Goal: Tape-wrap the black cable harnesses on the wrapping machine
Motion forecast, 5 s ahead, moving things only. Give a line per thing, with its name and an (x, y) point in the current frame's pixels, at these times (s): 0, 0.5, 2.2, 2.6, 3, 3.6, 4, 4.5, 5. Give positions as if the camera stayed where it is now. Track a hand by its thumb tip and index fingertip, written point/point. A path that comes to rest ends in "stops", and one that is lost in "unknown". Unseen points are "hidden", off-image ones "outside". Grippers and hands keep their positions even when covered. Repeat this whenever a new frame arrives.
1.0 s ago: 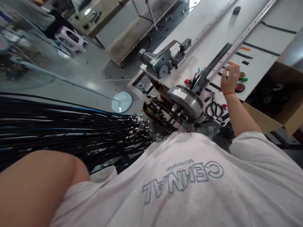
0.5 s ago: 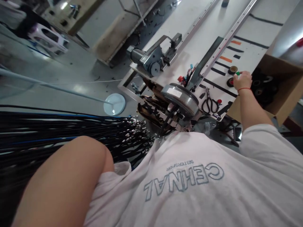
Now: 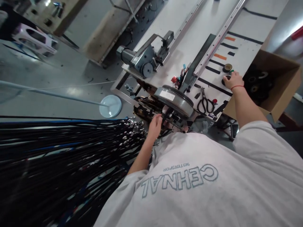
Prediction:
black cable harness with connectors: (165, 117) (161, 124) (164, 122) (161, 126) (164, 117) (163, 122) (162, 121) (164, 117) (160, 123)
left hand: (163, 119)/(163, 119) (158, 135)/(157, 138) (163, 121)/(163, 127) (158, 128)/(159, 133) (163, 121)/(165, 127) (163, 135)/(161, 138) (162, 127)/(160, 131) (165, 121)/(163, 121) (158, 135)/(158, 138)
right hand: (223, 77)/(231, 72) (220, 78)/(229, 73) (217, 96)/(226, 93) (216, 97)/(225, 95) stops

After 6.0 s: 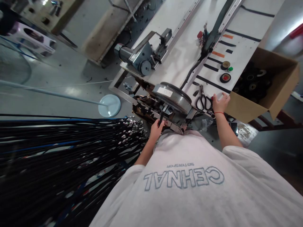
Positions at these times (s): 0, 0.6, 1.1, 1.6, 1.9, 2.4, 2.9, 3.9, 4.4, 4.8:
black-handled scissors: (203, 100) (203, 100) (203, 100) (203, 100) (203, 100) (203, 100) (203, 100) (173, 125) (202, 110) (200, 104)
black cable harness with connectors: (162, 116) (187, 79) (189, 78) (188, 78) (190, 75) (191, 73) (191, 78) (184, 76) (188, 78) (193, 77)
left hand: (165, 123)/(164, 124) (156, 133)/(154, 136) (161, 123)/(160, 127) (164, 129)/(163, 132) (160, 124)/(159, 127) (161, 111)/(166, 116) (170, 106)/(168, 113) (152, 100)/(148, 95) (166, 110)/(168, 106) (175, 110)/(174, 112)
right hand: (214, 95)/(222, 93) (213, 95)/(221, 94) (212, 95)/(220, 95) (213, 95)/(221, 94) (213, 95)/(221, 95) (179, 75)/(182, 81) (180, 85)/(180, 94) (167, 113)/(172, 126) (196, 109)/(200, 115) (219, 79)/(223, 73)

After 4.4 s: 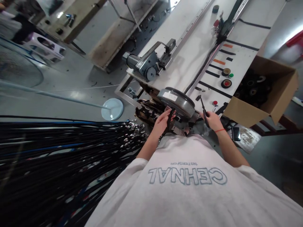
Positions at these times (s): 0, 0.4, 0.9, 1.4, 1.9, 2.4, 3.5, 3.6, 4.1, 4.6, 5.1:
black-handled scissors: (205, 113) (203, 108) stops
black cable harness with connectors: (192, 84) (195, 83) (193, 83) (193, 85) (193, 79) (190, 83) (197, 80) (197, 81) (194, 82) stops
left hand: (170, 114)/(172, 109) (178, 114)/(177, 115) (171, 115)/(169, 116) (164, 137)/(162, 142) (163, 118)/(165, 118) (163, 116)/(165, 115) (164, 131)/(162, 137) (162, 132)/(161, 138) (162, 130)/(160, 137) (165, 129)/(162, 135) (164, 128)/(162, 133)
right hand: (198, 113)/(203, 119) (221, 85)/(224, 79) (226, 85)/(229, 78) (225, 86)/(230, 79) (185, 114)/(182, 107) (171, 114)/(169, 115) (216, 98)/(227, 94) (216, 99)/(229, 97) (215, 100)/(230, 100) (218, 99)/(231, 101) (215, 100)/(231, 100)

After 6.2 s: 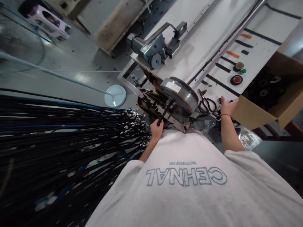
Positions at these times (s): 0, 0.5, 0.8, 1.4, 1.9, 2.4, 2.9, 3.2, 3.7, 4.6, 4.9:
left hand: (162, 121)/(160, 126) (168, 113)/(167, 117) (164, 121)/(164, 124) (159, 123)/(157, 129) (167, 113)/(166, 118) (164, 116)/(164, 118) (157, 127)/(156, 131) (157, 123)/(159, 128) (163, 111)/(165, 118) (162, 126)/(161, 128) (163, 123)/(161, 126)

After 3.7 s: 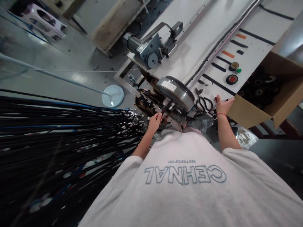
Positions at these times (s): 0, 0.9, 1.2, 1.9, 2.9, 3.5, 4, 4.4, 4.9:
black-handled scissors: (203, 102) (203, 102) (203, 102) (203, 102) (203, 102) (203, 102) (203, 102) (205, 105) (190, 133)
left hand: (160, 111)/(162, 117) (160, 126)/(158, 128) (160, 122)/(159, 126) (165, 123)/(163, 125) (166, 108)/(164, 117) (165, 107)/(162, 116) unknown
right hand: (217, 95)/(233, 97) (219, 94)/(234, 97) (219, 94)/(233, 97) (219, 95)/(234, 97) (218, 94)/(233, 97) (191, 79)/(194, 79) unknown

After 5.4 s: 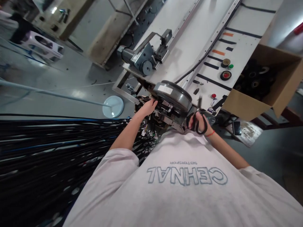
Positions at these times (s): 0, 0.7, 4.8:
black-handled scissors: (198, 119) (200, 90) hidden
black cable harness with connectors: (193, 68) (188, 61) (85, 210)
left hand: (157, 102)/(157, 105) (159, 105)/(156, 111) outside/(113, 197)
right hand: (194, 112)/(192, 124) (188, 99)/(193, 109) unknown

